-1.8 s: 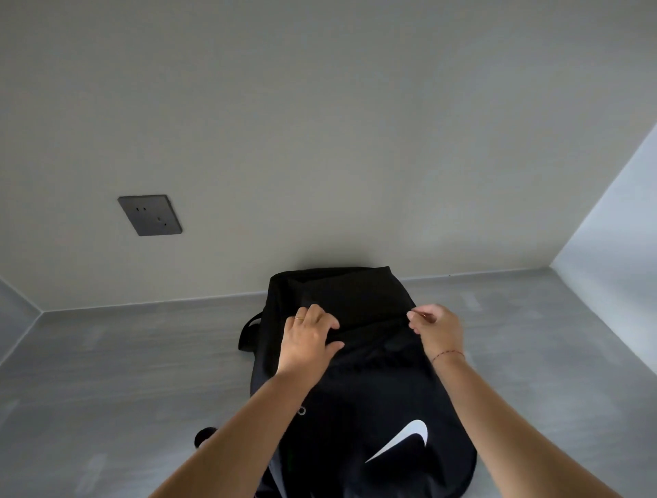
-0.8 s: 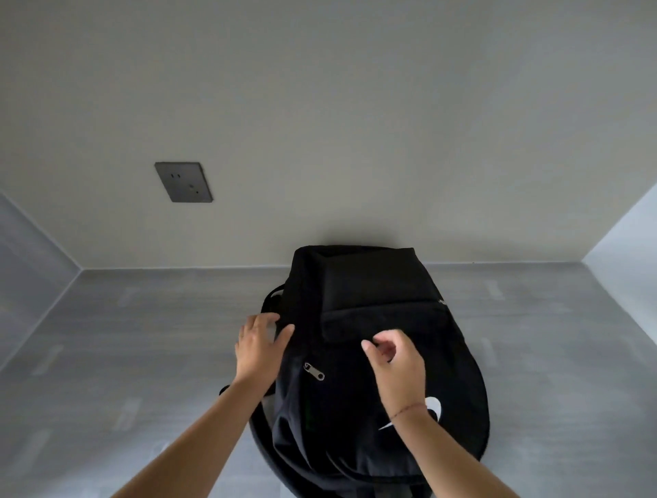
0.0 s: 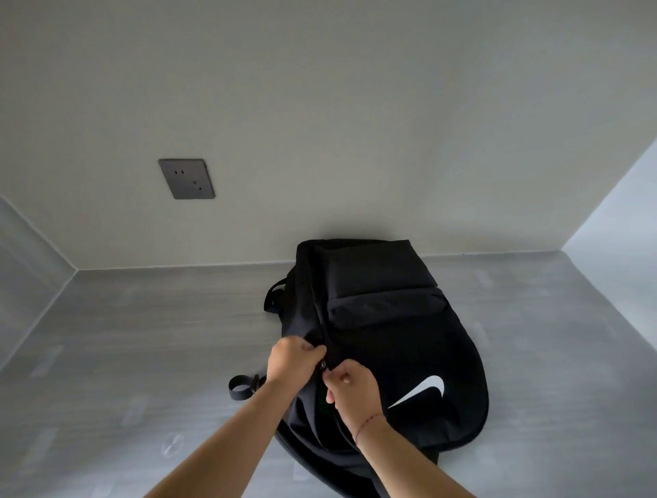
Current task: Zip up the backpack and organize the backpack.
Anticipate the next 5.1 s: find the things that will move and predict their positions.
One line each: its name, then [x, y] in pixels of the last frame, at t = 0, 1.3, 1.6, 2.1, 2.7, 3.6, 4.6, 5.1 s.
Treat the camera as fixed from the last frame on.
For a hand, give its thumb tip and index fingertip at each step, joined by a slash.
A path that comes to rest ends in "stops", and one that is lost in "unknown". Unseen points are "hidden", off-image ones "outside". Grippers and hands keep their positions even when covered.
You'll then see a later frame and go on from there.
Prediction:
black Nike backpack: [378, 351] [371, 364] [373, 369] [379, 364] [378, 358] [378, 345] [375, 348] [380, 352]
left hand: [322, 346]/[308, 366] [360, 429]/[358, 417] [348, 426]/[343, 420] [421, 440]/[406, 425] [494, 417]/[473, 391] [492, 362]/[468, 347] [455, 346]/[442, 333] [349, 397]/[302, 396]
right hand: [325, 369]/[329, 382] [381, 453]/[387, 467] [428, 451]/[434, 466] [430, 442]/[437, 455] [500, 409]/[505, 422] [489, 349]/[496, 358] [463, 328]/[468, 325] [448, 392]/[448, 388]

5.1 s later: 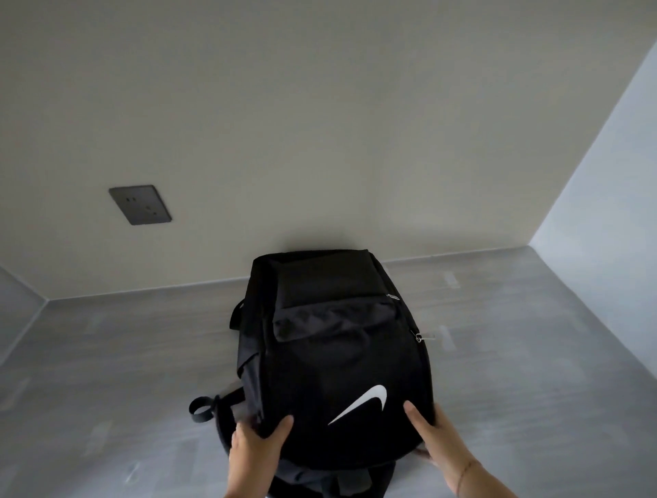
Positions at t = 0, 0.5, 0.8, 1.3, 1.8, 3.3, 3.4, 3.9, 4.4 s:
black Nike backpack: [334, 365] [331, 366] [319, 337] [295, 313] [296, 280] [286, 267] [286, 267] [290, 273] [300, 266]
left hand: [299, 413]/[258, 414] [303, 439]/[285, 448] [277, 377]/[269, 390] [223, 209]/[219, 237] [269, 243]/[248, 213] [339, 310]/[257, 254] [323, 310]/[261, 253] [243, 305]/[255, 278] [231, 275]/[247, 247]
right hand: [401, 400]/[405, 396] [384, 448]/[391, 434] [375, 393]/[374, 382] [346, 241]/[368, 268] [308, 270]/[343, 184] [271, 250]/[292, 267] [279, 250]/[303, 269] [334, 238]/[349, 209] [346, 227]/[361, 209]

